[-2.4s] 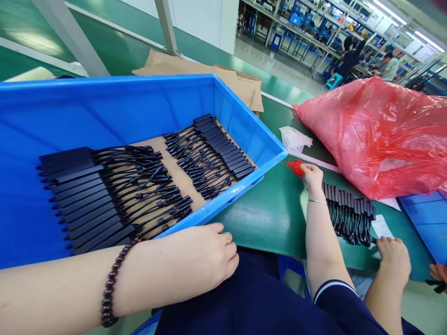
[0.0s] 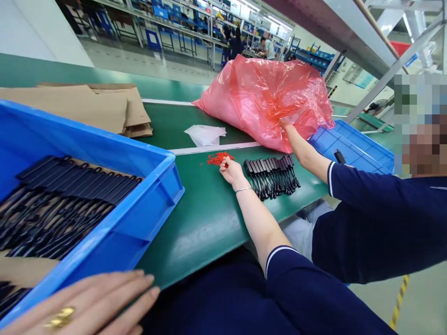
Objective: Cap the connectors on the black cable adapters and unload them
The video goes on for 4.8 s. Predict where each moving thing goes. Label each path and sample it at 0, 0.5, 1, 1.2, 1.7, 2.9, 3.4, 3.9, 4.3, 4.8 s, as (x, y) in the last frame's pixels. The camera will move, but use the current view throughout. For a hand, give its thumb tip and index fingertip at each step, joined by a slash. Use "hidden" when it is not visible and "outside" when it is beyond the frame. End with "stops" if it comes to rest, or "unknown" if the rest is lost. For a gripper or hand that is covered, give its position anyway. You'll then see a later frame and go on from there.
handful of small red caps: (224, 164) hidden hidden hidden outside outside outside outside outside outside

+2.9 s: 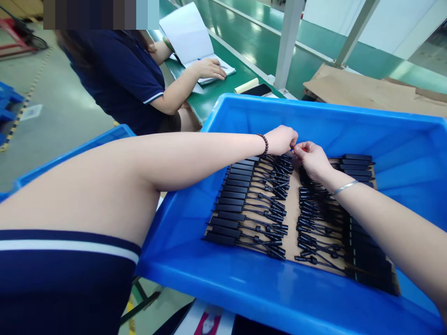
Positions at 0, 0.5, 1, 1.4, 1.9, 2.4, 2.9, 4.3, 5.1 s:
left hand: (290, 149)/(292, 148) (290, 151)/(289, 153) (289, 154)/(292, 152) (289, 154)/(288, 153) (285, 162)/(290, 155) (288, 155)/(292, 152) (291, 156)/(290, 154) (284, 163)/(291, 160) (288, 155)/(291, 153)
right hand: (292, 147)/(295, 149) (293, 151)/(293, 152) (292, 154)/(294, 154) (296, 152)/(296, 154) (296, 156)/(295, 154) (292, 154)/(296, 153) (291, 154)/(295, 153) (299, 159)/(298, 156) (294, 154)/(294, 154)

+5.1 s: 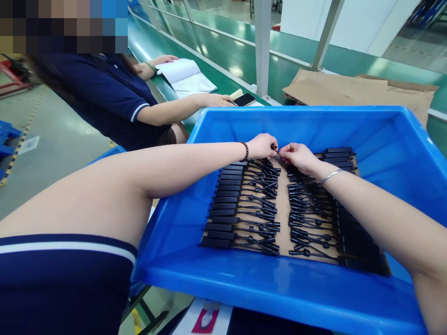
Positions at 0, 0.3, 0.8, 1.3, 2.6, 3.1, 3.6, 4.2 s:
left hand: (275, 155)/(277, 153) (277, 155)/(278, 154) (279, 155)/(280, 154) (270, 160)/(278, 152) (262, 163)/(265, 162) (265, 171)/(264, 167) (267, 173)/(264, 168) (266, 177)/(265, 174)

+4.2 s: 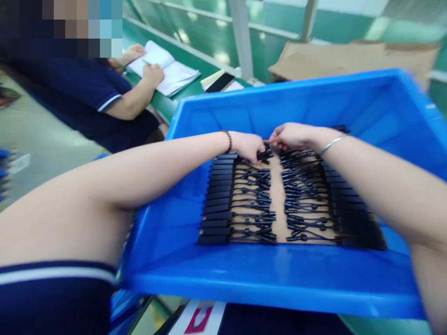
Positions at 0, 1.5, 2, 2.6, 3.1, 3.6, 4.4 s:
black cable adapter: (233, 158) (238, 166) (231, 165) (235, 165) (232, 166) stops
left hand: (256, 168)/(255, 165) (276, 168)/(265, 157) (266, 160)/(259, 161) (270, 158)/(266, 156) (272, 151)/(271, 150) (270, 152)/(269, 153) (270, 153)/(269, 154)
right hand: (273, 144)/(269, 146) (262, 160)/(261, 161) (265, 160)/(268, 168) (273, 154)/(272, 159) (272, 147)/(272, 149) (271, 150)/(272, 151) (275, 145)/(275, 153)

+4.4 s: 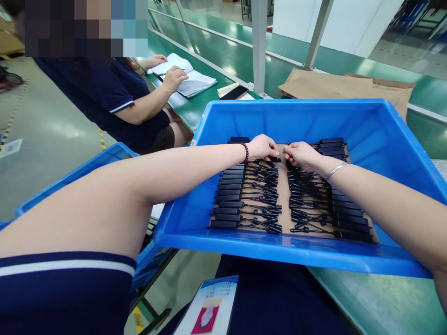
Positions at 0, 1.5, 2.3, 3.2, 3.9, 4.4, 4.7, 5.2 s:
handful of small red caps: (285, 152) (279, 149) hidden (289, 150) (285, 154) (281, 155) (278, 160) (279, 162)
left hand: (281, 154)/(280, 155) (277, 155)/(277, 153) (275, 158)/(274, 159) (266, 173)/(268, 166) (263, 173)/(266, 168) (272, 169)/(276, 162) (277, 167)/(276, 161) (278, 166)/(277, 163)
right hand: (285, 147)/(285, 154) (277, 151)/(279, 151) (277, 157)/(279, 158) (292, 151)/(288, 150) (286, 151)/(284, 155) (280, 160)/(279, 157) (277, 163)/(277, 162) (279, 165)/(280, 165)

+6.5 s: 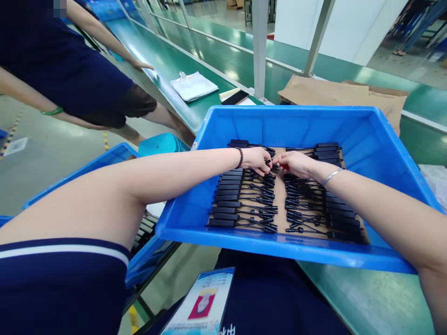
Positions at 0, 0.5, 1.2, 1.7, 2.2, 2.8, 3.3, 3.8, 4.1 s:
left hand: (271, 173)/(273, 168) (269, 169)/(270, 166) (269, 170)/(269, 168) (272, 172)/(271, 170) (273, 172)/(273, 168) (271, 170)/(269, 165) (270, 167)/(268, 163) (271, 164)/(269, 164) (272, 168)/(271, 166)
right hand: (277, 163)/(274, 163) (272, 163)/(271, 164) (273, 168)/(273, 169) (275, 168)/(276, 170) (274, 171)/(276, 173) (273, 163)/(277, 162) (272, 163)/(276, 164) stops

